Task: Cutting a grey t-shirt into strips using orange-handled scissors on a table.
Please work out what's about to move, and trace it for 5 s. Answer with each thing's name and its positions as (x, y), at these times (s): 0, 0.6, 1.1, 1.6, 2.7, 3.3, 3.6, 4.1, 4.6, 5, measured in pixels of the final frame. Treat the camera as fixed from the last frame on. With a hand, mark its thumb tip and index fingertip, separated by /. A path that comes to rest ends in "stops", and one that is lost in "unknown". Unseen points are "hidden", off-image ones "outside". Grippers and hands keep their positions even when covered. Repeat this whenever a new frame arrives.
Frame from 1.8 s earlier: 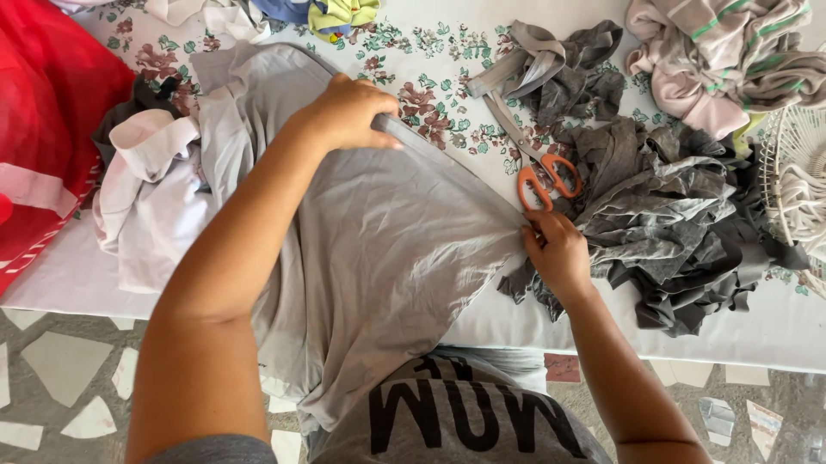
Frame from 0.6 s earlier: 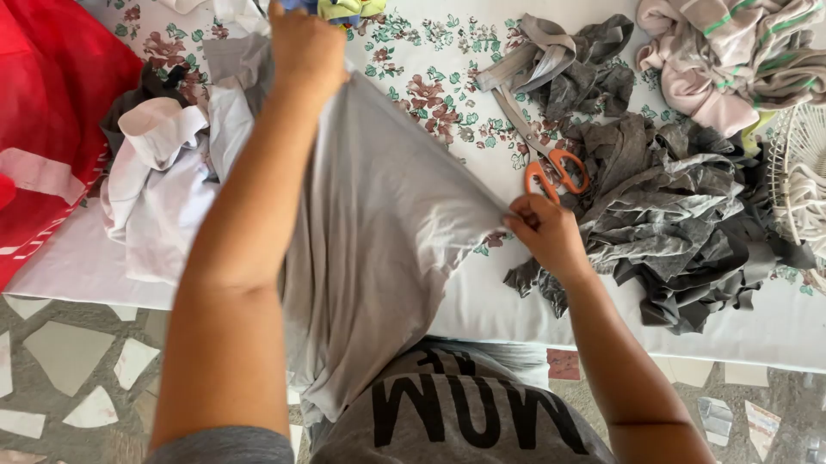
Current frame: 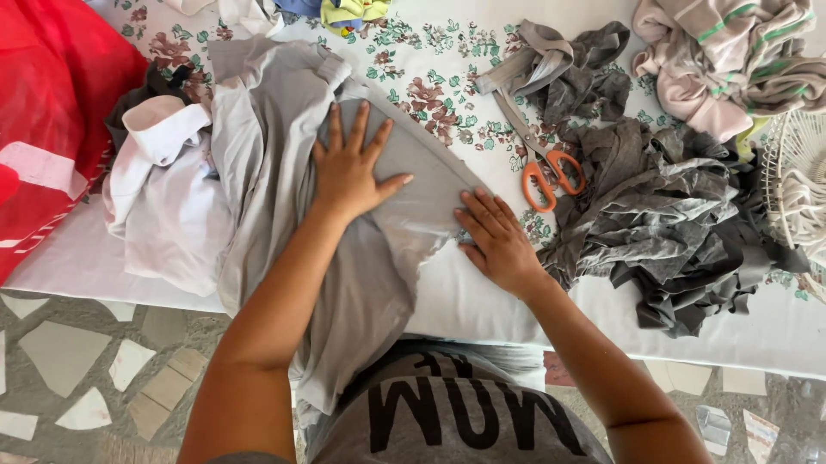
grey t-shirt: (323, 226) (338, 214) (345, 223) (326, 226) (320, 172) (319, 178) (329, 144) (304, 141) (310, 155) (311, 152)
left hand: (411, 179)/(392, 124) (456, 301)/(467, 254) (286, 321)/(226, 302) (199, 181)/(158, 135) (403, 73)/(385, 57) (379, 123)/(356, 91) (375, 37)/outside (418, 152)/(400, 99) (498, 289)/(508, 232) (467, 163)/(478, 135)
right hand: (457, 243)/(457, 209) (439, 201)/(434, 184) (344, 152)/(333, 92) (481, 129)/(491, 115) (457, 149)/(455, 126) (487, 98)/(498, 90) (505, 48)/(522, 10) (428, 171)/(447, 132) (482, 87)/(496, 87) (497, 114)/(498, 112)

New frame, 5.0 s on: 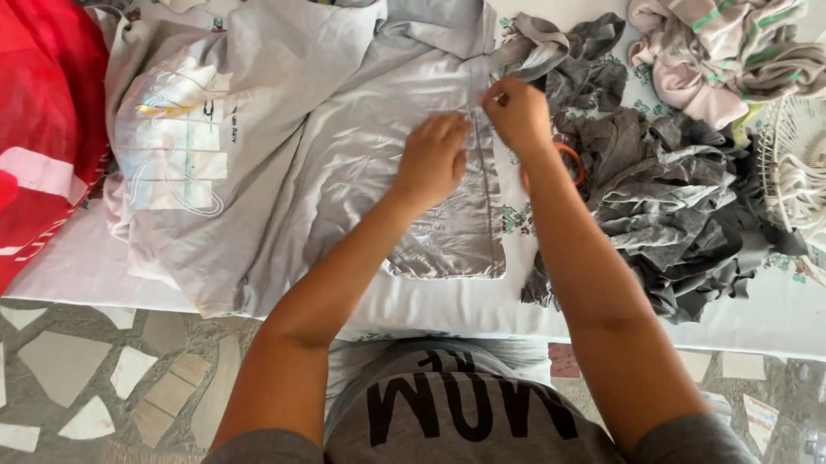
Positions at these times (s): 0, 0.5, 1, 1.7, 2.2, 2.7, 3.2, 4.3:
orange-handled scissors: (559, 155) (559, 155) (559, 155) (559, 155) (559, 155) (559, 155) (528, 150) (479, 144)
left hand: (462, 154)/(472, 125) (479, 154)/(467, 104) (491, 170)/(480, 113) (493, 184)/(487, 127) (467, 136)/(464, 97) (363, 81)/(346, 35) (463, 179)/(464, 129) (478, 252)/(480, 190)
right hand: (490, 104)/(492, 101) (484, 107)/(494, 109) (505, 89)/(490, 61) (484, 53)/(488, 46) (518, 32)/(526, 8) (420, 148)/(439, 109) (533, 178)/(542, 148) (487, 134)/(499, 108)

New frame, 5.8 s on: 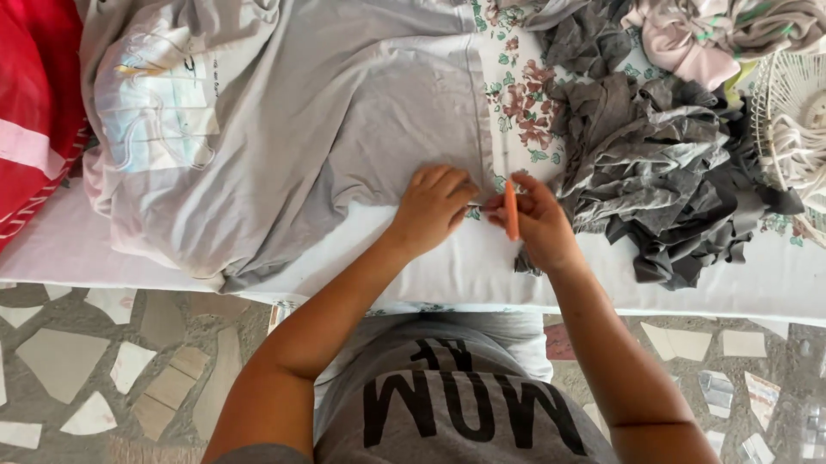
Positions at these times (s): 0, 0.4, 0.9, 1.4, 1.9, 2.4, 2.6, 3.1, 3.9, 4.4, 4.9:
orange-handled scissors: (508, 191) (508, 270) (500, 271) (496, 266) (496, 268) (497, 264) (497, 268) (497, 266) (497, 261) (499, 254) (497, 246)
left hand: (470, 214)/(477, 192) (480, 192)/(474, 190) (480, 196)/(478, 193) (484, 202)/(482, 199) stops
right hand: (504, 206)/(516, 172) (517, 284)/(501, 273) (505, 289)/(491, 275) (497, 282)/(489, 270) (498, 282)/(490, 272) (496, 280)/(488, 269) (499, 282)/(488, 273) (504, 280)/(486, 270) (496, 274)/(489, 267) (496, 265)/(490, 259) (493, 256)/(489, 251)

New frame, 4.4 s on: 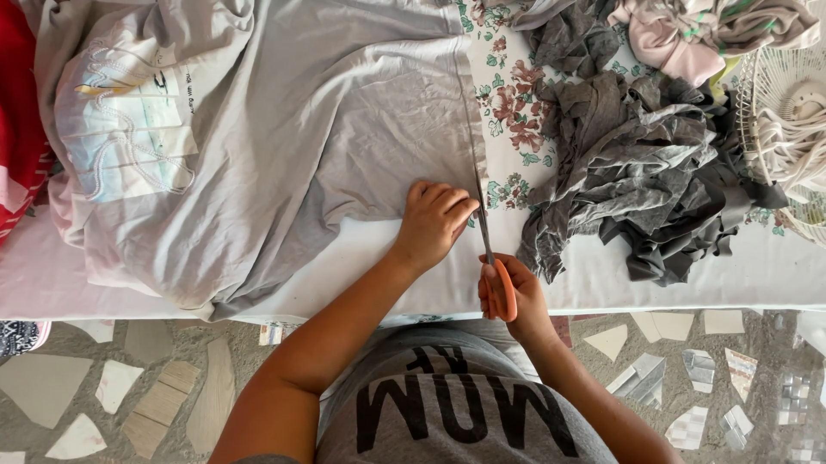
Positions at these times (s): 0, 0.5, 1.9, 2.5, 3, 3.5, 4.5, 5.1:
orange-handled scissors: (490, 258) (488, 250) (499, 235) (501, 233) (494, 230) (495, 225) stops
left hand: (473, 207)/(477, 204) (473, 206)/(477, 203) (475, 261)/(483, 224) (480, 268)/(488, 222) (481, 280)/(487, 234) (482, 283)/(488, 236) (473, 289)/(489, 250) (470, 288)/(487, 230)
right hand: (488, 268)/(482, 261) (485, 259)/(480, 254) (504, 244)/(494, 238) (505, 241)/(508, 230) (496, 240)/(503, 233) (502, 232)/(504, 228) (507, 222)/(505, 221) (500, 231)/(503, 226)

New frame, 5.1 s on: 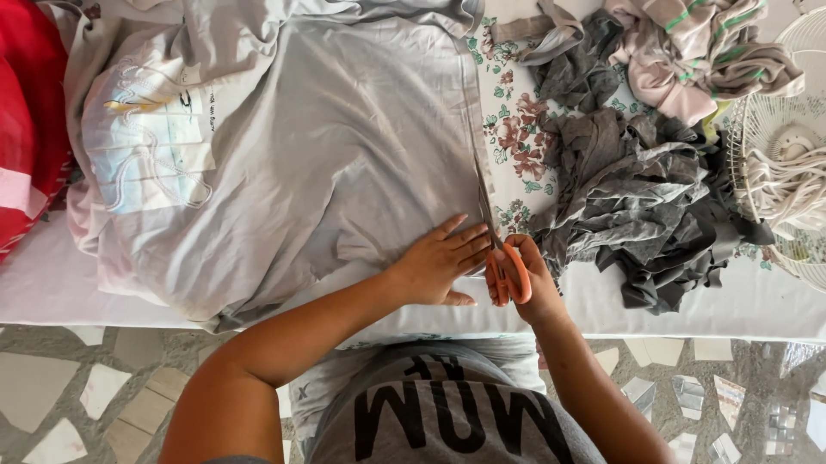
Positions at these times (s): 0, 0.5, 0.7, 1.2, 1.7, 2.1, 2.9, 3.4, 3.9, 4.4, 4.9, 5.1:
grey t-shirt: (281, 159) (280, 161) (278, 163) (276, 164) (277, 165) (279, 166) (283, 162) (288, 165) (280, 156) (278, 164) (290, 143) (296, 134)
orange-handled scissors: (497, 241) (495, 240) (495, 240) (490, 235) (491, 227) (497, 218) (496, 237) (491, 251) (486, 248) (488, 250) (491, 244) (493, 243)
left hand: (471, 306)/(489, 249) (470, 330)/(485, 264) (472, 338)/(485, 270) (471, 352)/(484, 280) (473, 361)/(493, 288) (480, 361)/(497, 295) (466, 285)/(455, 280) (491, 49)/(484, 51) (491, 44)/(481, 48) (445, 15)/(440, 2) unknown
right hand: (502, 250)/(505, 245) (498, 249)/(505, 246) (496, 247)/(505, 243) (493, 240)/(500, 237) (493, 228)/(503, 227) (498, 219)/(508, 218) (490, 238)/(503, 234) (483, 252)/(493, 243) (478, 250)/(487, 240) (476, 251)/(489, 241) (482, 246)/(490, 234) (485, 246)/(491, 233)

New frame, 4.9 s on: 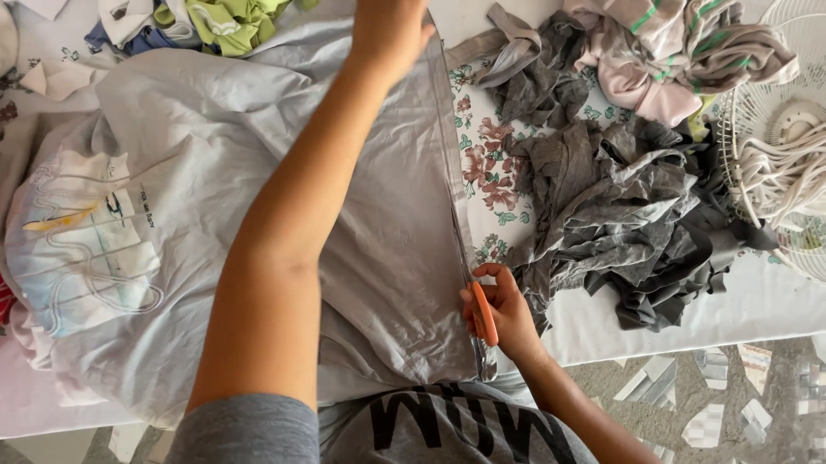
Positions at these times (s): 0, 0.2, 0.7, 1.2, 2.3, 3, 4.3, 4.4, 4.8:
grey t-shirt: (252, 212) (255, 205) (265, 220) (266, 227) (260, 229) (262, 227) (265, 234) (262, 236) (263, 240)
orange-handled scissors: (476, 289) (478, 287) (480, 273) (482, 266) (480, 248) (477, 229) (479, 231) (478, 232) (478, 221)
right hand: (467, 294)/(474, 276) (470, 293)/(475, 275) (483, 277)/(487, 272) (478, 267)/(488, 264) (472, 246)/(486, 242) (472, 225)/(484, 223) (474, 229)/(485, 226) (472, 227)/(485, 224) (471, 218)/(487, 216)

